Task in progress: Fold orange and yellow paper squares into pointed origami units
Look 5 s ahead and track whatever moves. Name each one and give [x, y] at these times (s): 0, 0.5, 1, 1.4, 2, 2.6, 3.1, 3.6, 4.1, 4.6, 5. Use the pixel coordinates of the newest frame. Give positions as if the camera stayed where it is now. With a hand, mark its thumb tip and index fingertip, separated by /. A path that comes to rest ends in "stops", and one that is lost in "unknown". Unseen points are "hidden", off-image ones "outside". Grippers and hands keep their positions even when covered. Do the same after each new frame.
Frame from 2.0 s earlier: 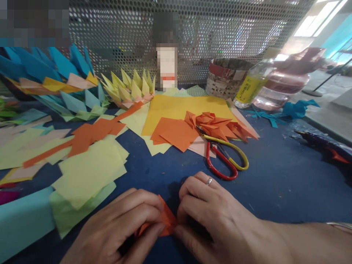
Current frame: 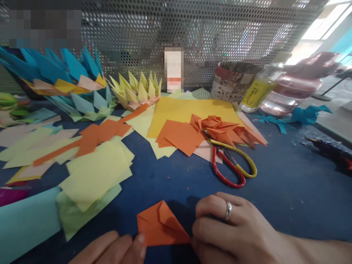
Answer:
partly folded orange paper: [161, 226] [163, 227] [167, 225] [166, 228] [163, 234] [168, 235] [160, 238] [159, 247] [165, 250] [168, 234] [173, 229]
right hand: [199, 230]/outside [200, 234]/[207, 261] [175, 230]/[182, 225] [178, 226]/[182, 234] [174, 220]/[185, 231] [181, 218]/[189, 237] [191, 220]/[176, 223] [170, 237]/[182, 246] [177, 260]/[181, 252] [181, 241]/[178, 253] [175, 238]/[179, 222]

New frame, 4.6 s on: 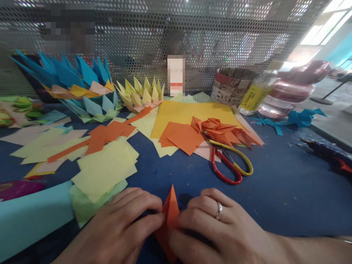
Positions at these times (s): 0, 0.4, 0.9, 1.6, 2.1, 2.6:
partly folded orange paper: [170, 222] [174, 219] [183, 220] [180, 224] [179, 229] [179, 232]
left hand: [137, 217]/[166, 223] [135, 220]/[169, 220] [140, 214]/[163, 202] [157, 204]/[166, 211] [146, 214]/[164, 208] [138, 219]/[164, 212]
right hand: [182, 227]/[179, 240] [176, 227]/[180, 213] [196, 198]/[183, 207] [183, 216]/[174, 214] [186, 203]/[172, 213] [181, 208]/[168, 217]

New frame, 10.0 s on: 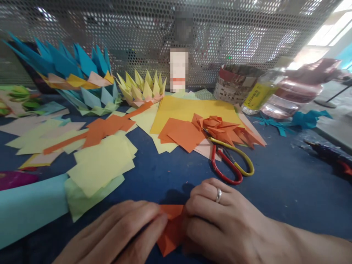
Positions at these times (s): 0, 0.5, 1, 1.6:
right hand: [181, 231]/[192, 238] [186, 225]/[196, 248] [181, 222]/[192, 235] [181, 219]/[195, 234]

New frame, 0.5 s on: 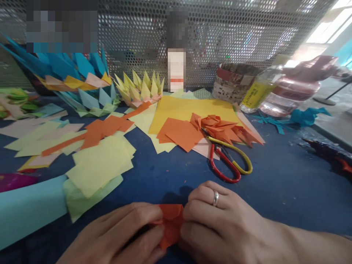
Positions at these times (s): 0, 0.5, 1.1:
right hand: [183, 224]/[194, 246] [179, 221]/[190, 234] [179, 218]/[193, 233]

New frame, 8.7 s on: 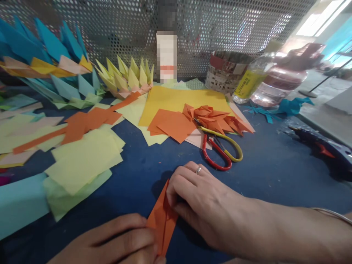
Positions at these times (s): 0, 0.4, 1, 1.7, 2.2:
partly folded orange paper: [163, 220] [166, 222] [158, 213] [163, 214] [163, 216]
right hand: [177, 200]/[174, 213] [175, 200]/[173, 212] [190, 232]/[175, 242] [192, 228]/[178, 247] [186, 238]/[179, 245]

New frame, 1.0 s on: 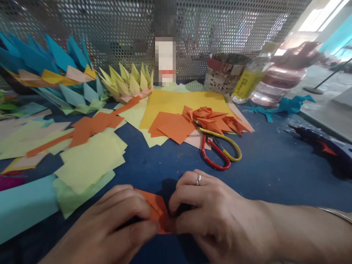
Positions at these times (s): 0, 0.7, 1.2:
left hand: [141, 219]/[158, 233] [156, 213]/[160, 231] [154, 212]/[156, 235]

